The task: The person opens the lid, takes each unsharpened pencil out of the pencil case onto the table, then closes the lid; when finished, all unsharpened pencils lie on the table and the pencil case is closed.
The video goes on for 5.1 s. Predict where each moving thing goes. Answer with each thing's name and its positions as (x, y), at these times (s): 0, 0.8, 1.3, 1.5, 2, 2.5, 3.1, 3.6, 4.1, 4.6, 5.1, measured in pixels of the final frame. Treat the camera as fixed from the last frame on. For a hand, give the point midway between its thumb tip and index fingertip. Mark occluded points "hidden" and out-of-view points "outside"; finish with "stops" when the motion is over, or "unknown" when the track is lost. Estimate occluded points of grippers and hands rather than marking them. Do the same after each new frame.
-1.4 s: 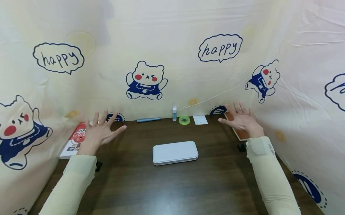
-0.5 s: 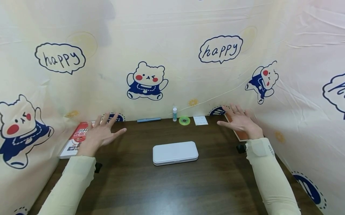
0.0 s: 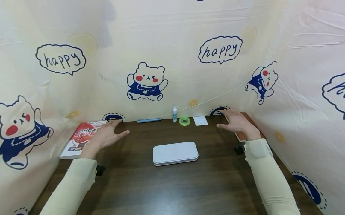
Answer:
left hand: (119, 125) (135, 139) (145, 148) (148, 150) (152, 154) (153, 153) (154, 151) stops
right hand: (213, 118) (202, 129) (194, 136) (191, 140) (184, 147) (181, 150) (178, 150) (175, 152) (174, 151) (175, 150) (176, 146)

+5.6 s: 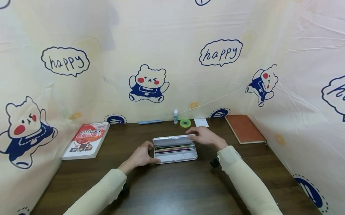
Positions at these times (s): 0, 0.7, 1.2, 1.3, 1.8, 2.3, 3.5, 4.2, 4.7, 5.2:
yellow pencil: (174, 149) (174, 149) (174, 149) (174, 149) (170, 151) (170, 150) (201, 139) (209, 143) stops
left hand: (151, 154) (153, 148) (150, 148) stops
right hand: (181, 136) (189, 136) (180, 147) (180, 148) (180, 150) (180, 148) (210, 139) (216, 142) (215, 142) (200, 140)

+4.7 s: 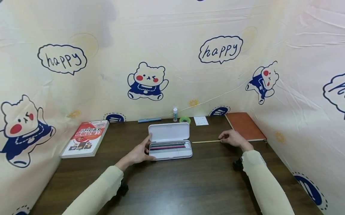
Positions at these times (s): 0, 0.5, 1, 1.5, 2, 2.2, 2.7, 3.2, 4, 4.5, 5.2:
red pencil: (169, 147) (169, 147) (169, 147) (169, 147) (168, 148) (168, 148) (172, 146) (185, 140) (207, 140) (210, 143) (210, 145)
right hand: (215, 140) (200, 138) (183, 143) (178, 147) (177, 148) (177, 148) (181, 144) (194, 139) (215, 140) stops

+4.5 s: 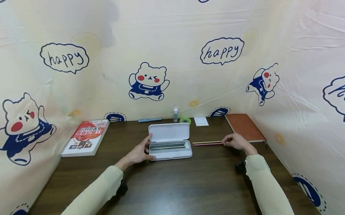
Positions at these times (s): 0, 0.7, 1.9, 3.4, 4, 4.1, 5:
blue pencil: hidden (169, 147) (169, 147) (168, 148) (173, 145) (175, 144) (207, 143)
right hand: (218, 143) (216, 143) (183, 145) (177, 149) (184, 145) (186, 144) (215, 143)

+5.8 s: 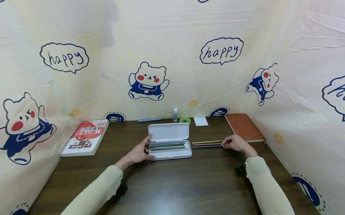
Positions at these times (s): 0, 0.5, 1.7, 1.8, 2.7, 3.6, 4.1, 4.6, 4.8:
dark blue pencil: hidden hidden (169, 146) (169, 146) (169, 147) (177, 143) (193, 141) (207, 142) (210, 144)
right hand: (217, 146) (213, 143) (181, 146) (180, 147) (178, 148) (187, 143) (203, 141) (214, 144) (218, 144)

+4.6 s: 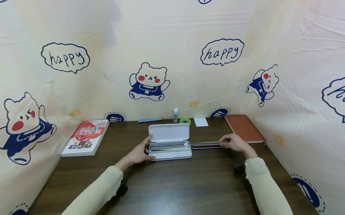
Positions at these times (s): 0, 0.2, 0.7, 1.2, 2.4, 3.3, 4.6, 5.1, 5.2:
dark blue pencil: (208, 143) (210, 145) (212, 150) stops
dark green pencil: hidden hidden hidden (169, 147) (169, 147) (169, 147) (169, 146) (178, 142) (182, 141)
right hand: (215, 144) (218, 145) (220, 149) (220, 149) (190, 143) (178, 150) (177, 149) (187, 143) (191, 143)

